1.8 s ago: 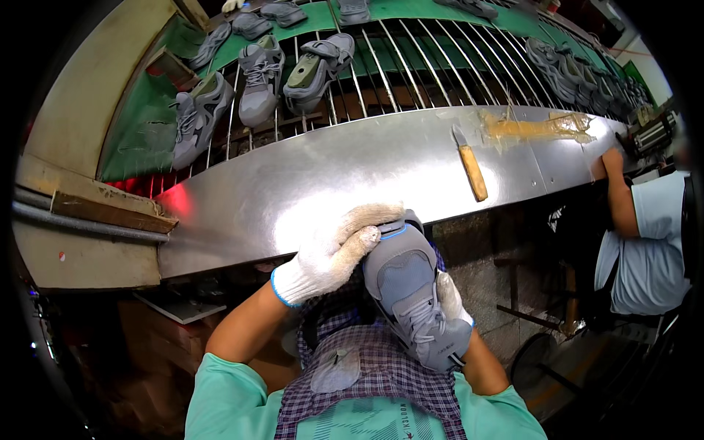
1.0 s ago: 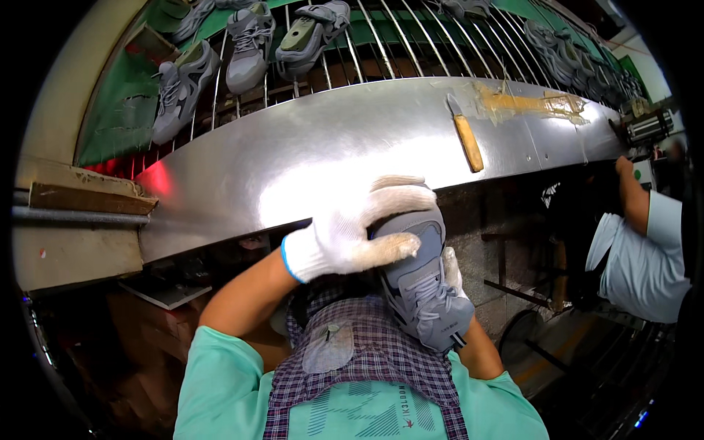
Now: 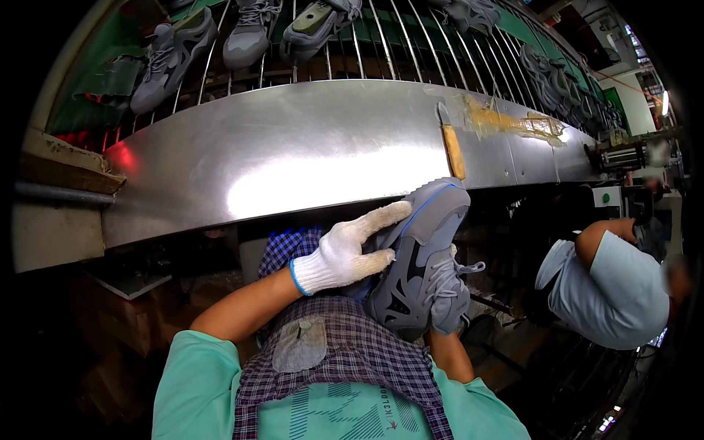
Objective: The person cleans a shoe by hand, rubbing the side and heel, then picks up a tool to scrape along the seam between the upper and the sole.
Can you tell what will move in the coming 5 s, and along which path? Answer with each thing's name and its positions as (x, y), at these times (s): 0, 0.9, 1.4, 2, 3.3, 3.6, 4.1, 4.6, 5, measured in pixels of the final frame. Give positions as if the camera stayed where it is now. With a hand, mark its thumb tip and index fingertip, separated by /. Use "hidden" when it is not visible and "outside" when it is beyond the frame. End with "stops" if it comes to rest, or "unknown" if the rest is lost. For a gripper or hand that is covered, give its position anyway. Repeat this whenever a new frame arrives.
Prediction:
gray sneaker with blue line: (421, 262) (426, 271) (357, 242) (316, 269) (310, 282) (302, 271) (305, 256) (290, 264) (312, 255)
left hand: (386, 257)/(399, 206) (391, 262)/(407, 220) (323, 122)/(350, 128) (282, 153)/(298, 145) (334, 158)/(328, 139) (273, 131)/(285, 117) (245, 131)/(267, 104) (253, 149)/(269, 125) (255, 177)/(290, 175)
right hand: (455, 249)/(425, 227) (449, 262)/(421, 240) (373, 235)/(370, 216) (362, 252)/(366, 209) (357, 267)/(347, 225) (352, 272)/(335, 231) (279, 131)/(273, 125) (317, 246)/(334, 185) (338, 348)/(388, 172)

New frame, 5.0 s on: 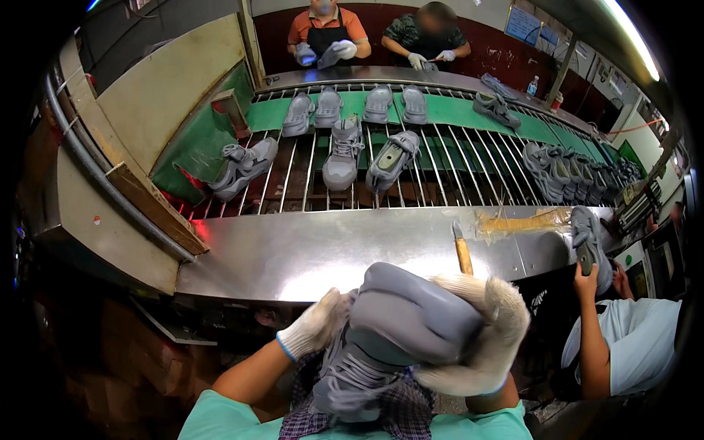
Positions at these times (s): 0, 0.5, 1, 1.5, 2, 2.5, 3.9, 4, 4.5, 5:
gray sneaker with blue line: (391, 335) (409, 339) (362, 351) (377, 344) (383, 336) (388, 341) (340, 203) (338, 204) (330, 207) (401, 281)
left hand: (342, 284)/(361, 286) (388, 359)/(394, 306) (328, 334)/(338, 310) (358, 390)/(360, 356) (372, 380)/(359, 344) (344, 358)/(338, 311) (336, 201)/(299, 157) (334, 201)/(297, 158) (322, 197)/(281, 160) (407, 332)/(417, 328)
right hand: (421, 367)/(450, 280) (420, 291)/(411, 265) (416, 366)/(407, 362) (377, 384)/(392, 354) (381, 380)/(407, 336) (384, 382)/(385, 348) (353, 185)/(381, 151) (352, 189)/(379, 157) (353, 241)/(365, 213) (446, 285)/(467, 251)

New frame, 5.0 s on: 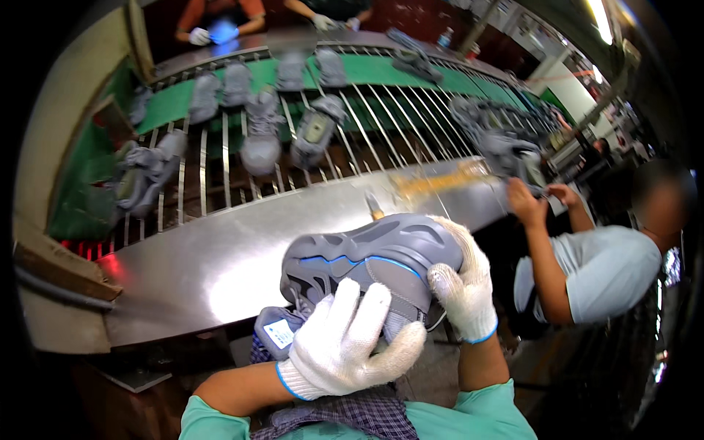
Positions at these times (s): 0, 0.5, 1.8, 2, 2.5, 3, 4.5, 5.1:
gray sneaker with blue line: (363, 275) (346, 291) (276, 265) (270, 261) (264, 252) (277, 233) (276, 255) (263, 255)
left hand: (387, 329)/(404, 327) (367, 350)/(397, 351) (295, 325)/(311, 301) (292, 328)/(309, 302) (271, 299)/(272, 265) (277, 283)/(268, 235) (274, 329)/(285, 307) (266, 328)/(279, 302)
right hand: (420, 268)/(430, 220) (389, 282)/(392, 234) (331, 261)/(327, 244) (325, 275)/(329, 257) (311, 284)/(332, 243) (317, 230)/(332, 197) (241, 232)/(249, 203) (228, 221)/(242, 215)

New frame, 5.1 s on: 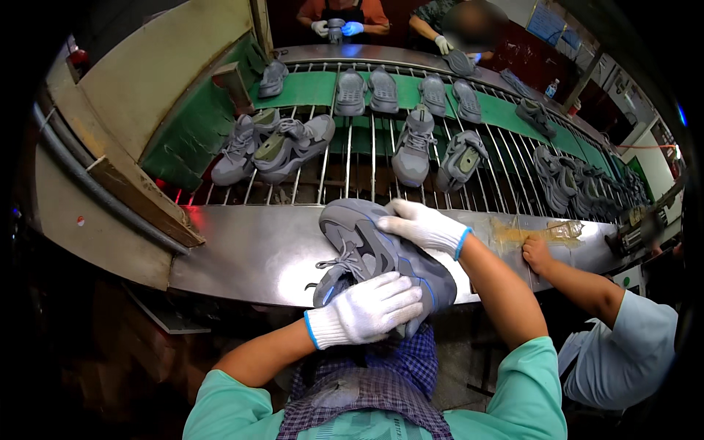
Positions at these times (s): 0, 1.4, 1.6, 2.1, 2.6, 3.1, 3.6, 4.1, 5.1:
gray sneaker with blue line: (380, 258) (508, 150) (508, 150) (508, 150) (508, 150) (508, 150) (508, 150) (508, 150) hidden
gray laced sneaker upper on a last: (295, 146) (295, 146) (295, 146) (295, 146) (295, 146) (295, 146) (295, 146) (304, 150) (376, 341)
gray rubber sole: (350, 92) (350, 92) (350, 92) (356, 104) (276, 244) (217, 246) stops
gray rubber sole: (383, 90) (383, 90) (383, 90) (375, 105) (319, 227) (282, 252) (279, 239) (278, 231) (296, 243)
left hand: (390, 324)/(416, 305) (282, 267)/(275, 258) (279, 265)/(272, 257) (275, 266)/(269, 257) (272, 285)/(253, 251) (228, 295)/(214, 282) (279, 272)/(266, 254) (279, 277)/(272, 262) (283, 190)/(264, 180)
right hand: (384, 220)/(389, 218) (382, 142)/(382, 107) (364, 129)/(360, 100) (371, 134)/(373, 114) (306, 291)/(298, 259) (297, 275)/(304, 246) (315, 167)/(343, 132) (329, 108)/(323, 120) (408, 373)/(394, 363)

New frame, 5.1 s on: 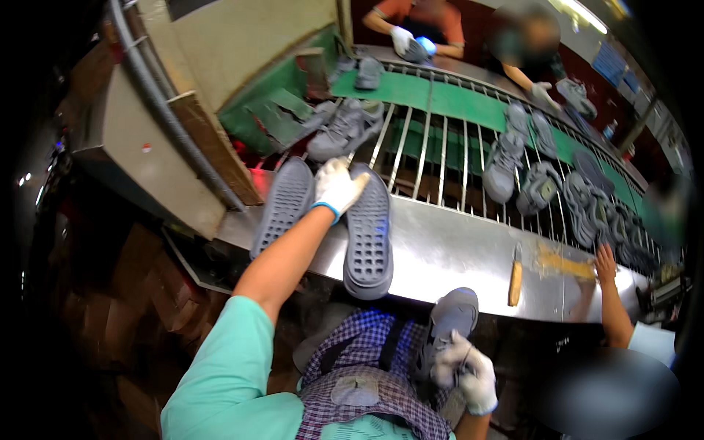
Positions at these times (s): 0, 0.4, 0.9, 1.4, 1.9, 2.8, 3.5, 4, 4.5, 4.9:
gray laced sneaker upper on a last: (448, 335) (448, 340) (448, 361) (445, 358) (445, 357) (470, 358) (471, 362) (450, 337) (392, 333) (398, 331)
gray rubber sole: (368, 231) (385, 246) (450, 307) (467, 311) (470, 308) (460, 329) (459, 333) (412, 322) (434, 320) (437, 342)
left hand: (363, 176)/(344, 163) (385, 169)/(393, 175) (455, 298)/(468, 277) (453, 301)/(464, 289) (451, 300)/(464, 291) (440, 344)/(466, 313) (435, 355)/(461, 326) (495, 261)/(503, 261) (401, 245)/(413, 242) (417, 247)/(423, 239)
right hand: (465, 374)/(452, 364) (471, 332)/(445, 330) (475, 345)/(448, 325) (468, 351)/(433, 341) (471, 348)/(435, 338) (498, 356)/(489, 327) (480, 360)/(473, 340) (464, 335)/(458, 325) (423, 391)/(442, 349) (433, 287)/(437, 268)

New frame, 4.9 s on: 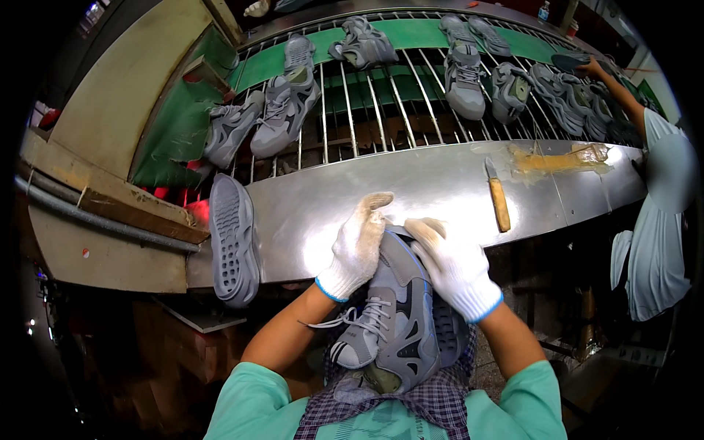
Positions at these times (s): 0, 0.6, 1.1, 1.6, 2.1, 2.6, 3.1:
gray laced sneaker upper on a last: (396, 313) (397, 319) (395, 318) (388, 308) (389, 328) (394, 328) (415, 312)
gray rubber sole: (442, 313) (439, 300) (436, 306) (433, 298) (442, 331) (441, 267) (455, 304)
left hand: (378, 213)/(385, 198) (413, 220)/(416, 210) (408, 217)/(404, 207) (348, 207)/(369, 203) (358, 224)/(365, 200) (348, 239)/(372, 237) (415, 338)/(415, 274)
right hand: (417, 248)/(412, 225) (436, 287)/(437, 234) (436, 304)/(425, 276) (422, 269)/(423, 230) (396, 260)/(384, 230) (432, 367)/(486, 240) (473, 272)/(449, 236)

